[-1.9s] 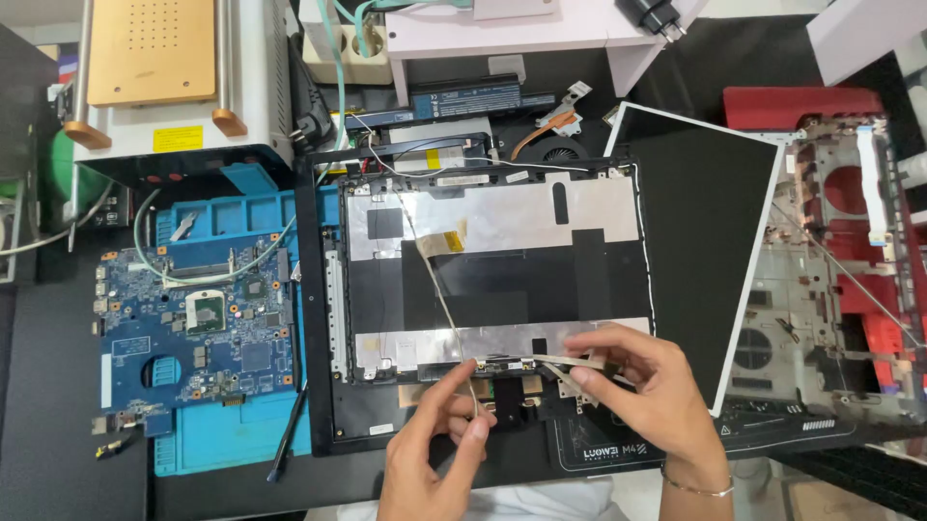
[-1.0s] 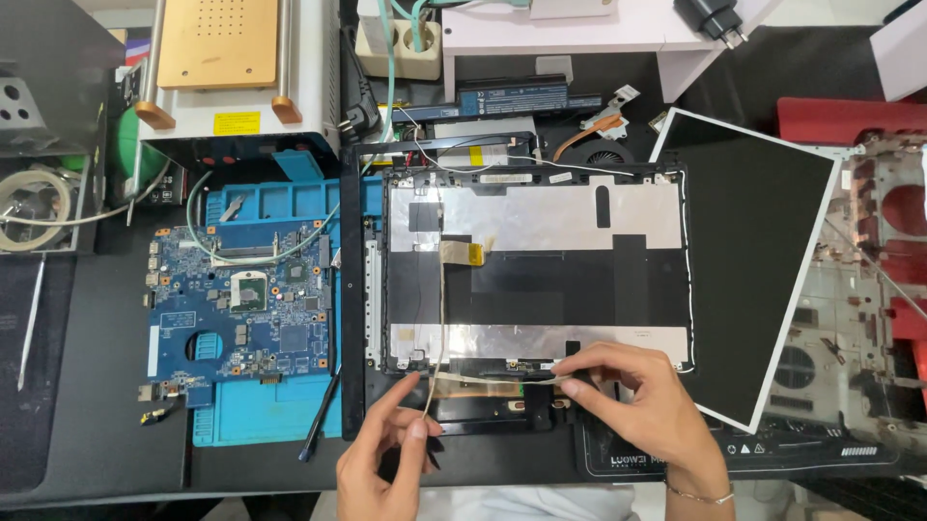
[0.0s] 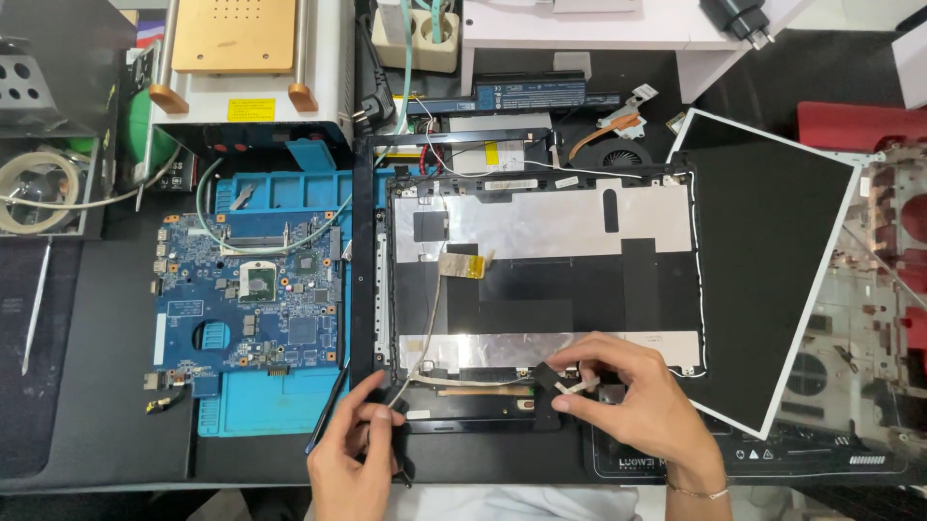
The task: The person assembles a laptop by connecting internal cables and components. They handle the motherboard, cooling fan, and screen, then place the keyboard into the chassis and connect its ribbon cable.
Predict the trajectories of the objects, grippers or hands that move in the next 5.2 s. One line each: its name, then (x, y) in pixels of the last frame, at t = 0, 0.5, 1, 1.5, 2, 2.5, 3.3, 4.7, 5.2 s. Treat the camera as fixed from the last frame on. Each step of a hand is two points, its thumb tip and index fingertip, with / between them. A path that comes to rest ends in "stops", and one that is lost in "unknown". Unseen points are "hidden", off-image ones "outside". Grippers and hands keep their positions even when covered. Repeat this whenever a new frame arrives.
grey display cable with yellow connector: (416, 369) (369, 357) (363, 357) (573, 279) (653, 228) (624, 169) (572, 160) stops
left hand: (384, 412)/(379, 376) (330, 399)/(321, 367) (320, 402)/(309, 368) (619, 358)/(628, 311) (678, 159)/(677, 124) (548, 228)/(548, 203) (568, 238)/(563, 221) (598, 265)/(580, 180) (602, 276)/(571, 188)
right hand: (557, 407)/(551, 367) (557, 385)/(550, 356) (560, 382)/(552, 355) (619, 339)/(594, 336) (643, 186)/(635, 168) (639, 130)/(638, 127) (610, 138)/(601, 123) (619, 145)/(614, 114) (613, 153)/(614, 122)

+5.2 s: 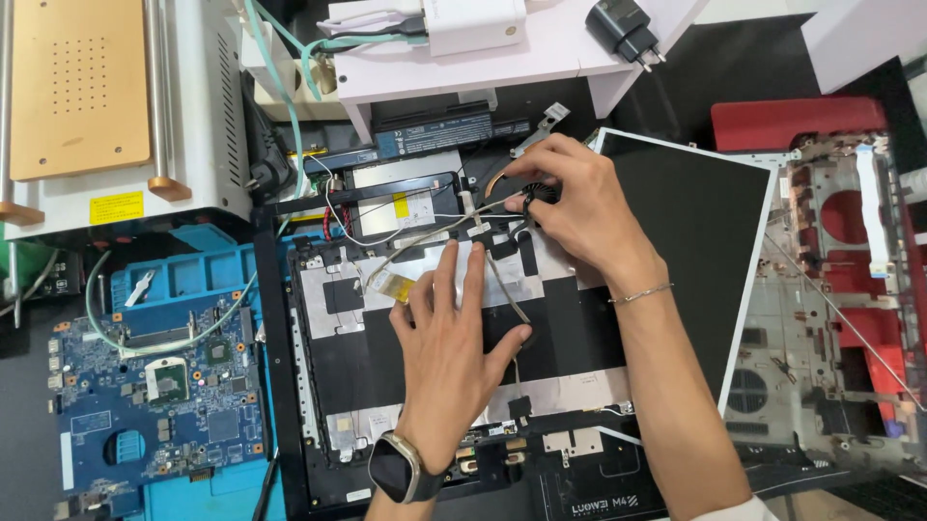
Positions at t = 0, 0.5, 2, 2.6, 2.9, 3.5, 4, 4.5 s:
grey display cable with yellow connector: (471, 216) (466, 221) (458, 231) (477, 243) (483, 236) (482, 229) stops
left hand: (525, 332)/(475, 249) (493, 370)/(525, 316) (346, 287)/(337, 276) (343, 276)/(331, 260) (344, 271)/(333, 264) (341, 268)/(332, 265) (358, 271)/(350, 263) (362, 263)/(355, 256)
right hand: (516, 201)/(510, 170) (533, 182)/(518, 169) (539, 188)/(514, 163) (561, 170)/(539, 157) (574, 168)/(551, 154) (579, 165)/(559, 151) (580, 167)/(559, 151) (578, 174)/(561, 156)

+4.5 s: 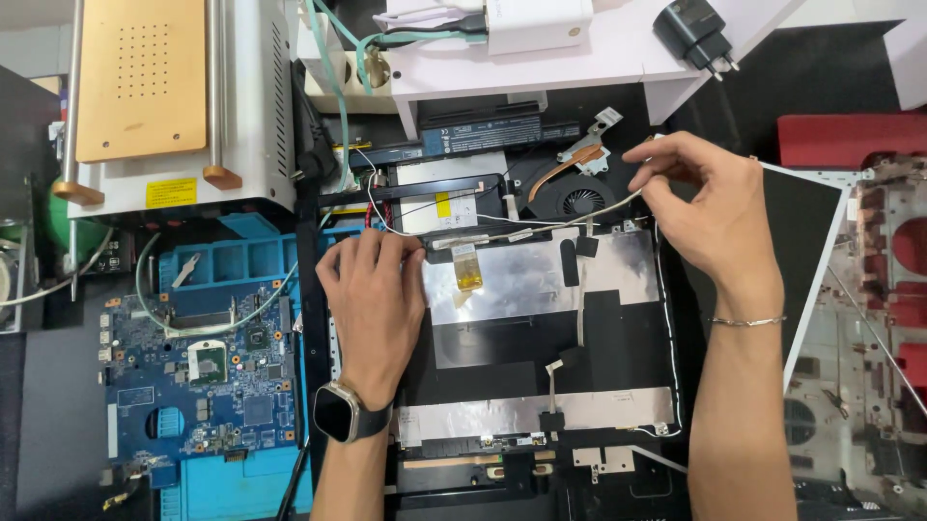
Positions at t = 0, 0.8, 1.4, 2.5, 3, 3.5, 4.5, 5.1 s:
right hand: (650, 177)/(633, 157) (662, 199)/(655, 172) (670, 217)/(664, 186) (668, 217)/(663, 177) stops

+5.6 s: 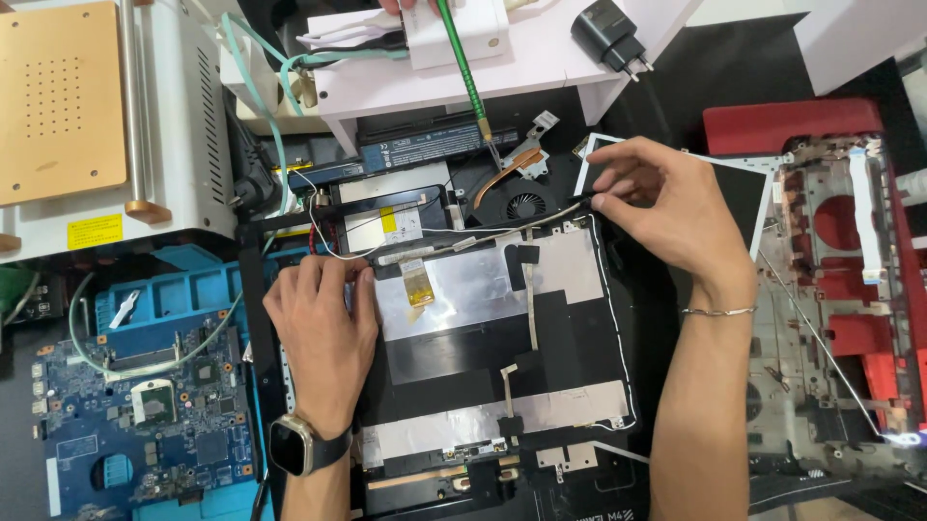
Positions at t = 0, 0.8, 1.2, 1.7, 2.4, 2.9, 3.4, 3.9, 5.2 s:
grey display cable with yellow connector: (492, 236) (494, 239) (504, 236) (510, 237) (511, 238) (511, 242) (510, 242) (510, 241) (503, 238)
left hand: (368, 275)/(359, 269) (380, 274)/(370, 268) (514, 284)/(510, 231) (541, 280)/(527, 232) (541, 282)/(528, 234) (537, 284)/(526, 238) (535, 287)/(524, 238) (535, 287)/(522, 236) (530, 283)/(515, 234)
right hand: (596, 202)/(593, 161) (598, 213)/(591, 172) (598, 215)/(589, 175) (599, 221)/(585, 185) (577, 229)/(581, 204) (570, 242)/(563, 226) (566, 238)/(565, 224) stops

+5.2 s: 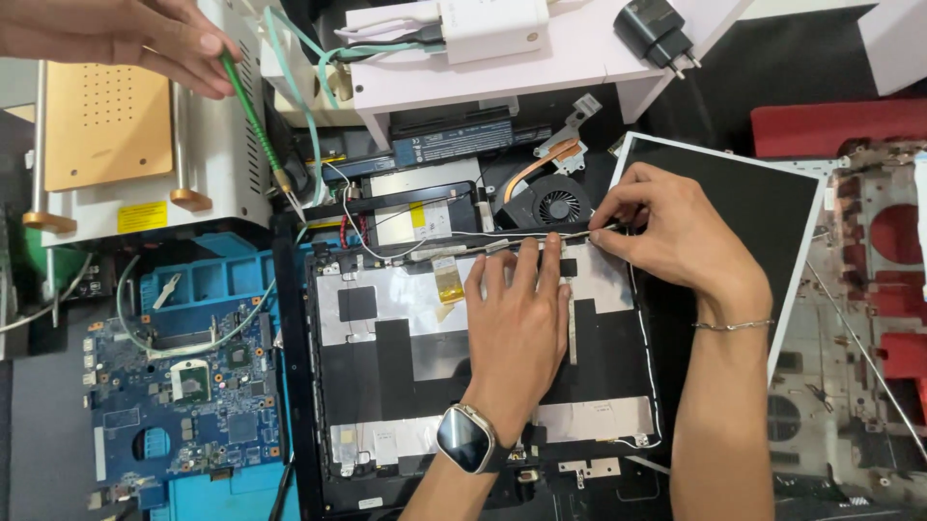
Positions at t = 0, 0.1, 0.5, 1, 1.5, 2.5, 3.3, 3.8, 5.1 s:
grey display cable with yellow connector: (539, 242) (539, 243) (535, 242) (536, 243) (535, 243) (554, 240) (541, 242) (545, 240) (560, 244)
thin white antenna wire: (514, 234) (514, 234) (514, 234) (514, 234) (514, 234) (514, 234) (514, 234) (514, 234) (560, 240)
left hand: (564, 288)/(551, 238) (563, 288)/(551, 238) (562, 289)/(549, 238) (561, 288)/(548, 236) (563, 288)/(548, 236) (539, 268)/(545, 233) (515, 266)/(529, 236) (535, 248)/(531, 239) (552, 250)/(547, 241)

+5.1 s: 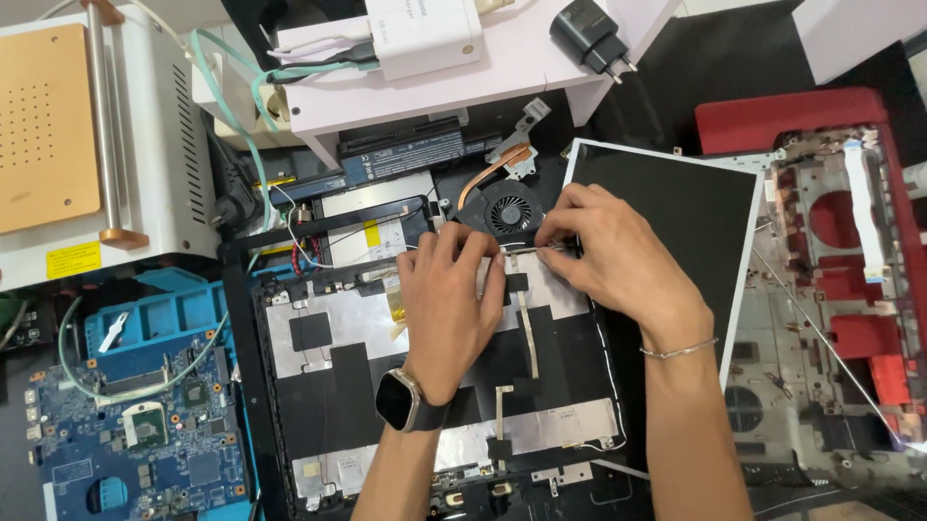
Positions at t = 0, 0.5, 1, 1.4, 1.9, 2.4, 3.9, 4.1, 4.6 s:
grey display cable with yellow connector: (507, 252) (518, 258) (527, 257) (502, 252) (504, 262) (510, 263) (472, 274) stops
thin white antenna wire: (511, 245) (517, 246) (505, 250) (499, 246) (493, 248) (510, 248) (478, 254) (466, 257) (457, 261)
left hand: (499, 258)/(493, 250) (499, 254)/(506, 245) (501, 253)/(508, 239) (448, 269)/(461, 254) (459, 261)/(454, 257) (469, 266)/(483, 244) (417, 287)/(426, 264) (418, 288)/(430, 262) (417, 292)/(431, 270)
right hand: (546, 257)/(547, 244) (566, 280)/(542, 263) (557, 260)/(548, 236) (555, 261)/(542, 243) (564, 268)/(538, 257) (557, 266)/(547, 257) (551, 275)/(509, 236) (543, 280)/(488, 249) (535, 295)/(476, 254)

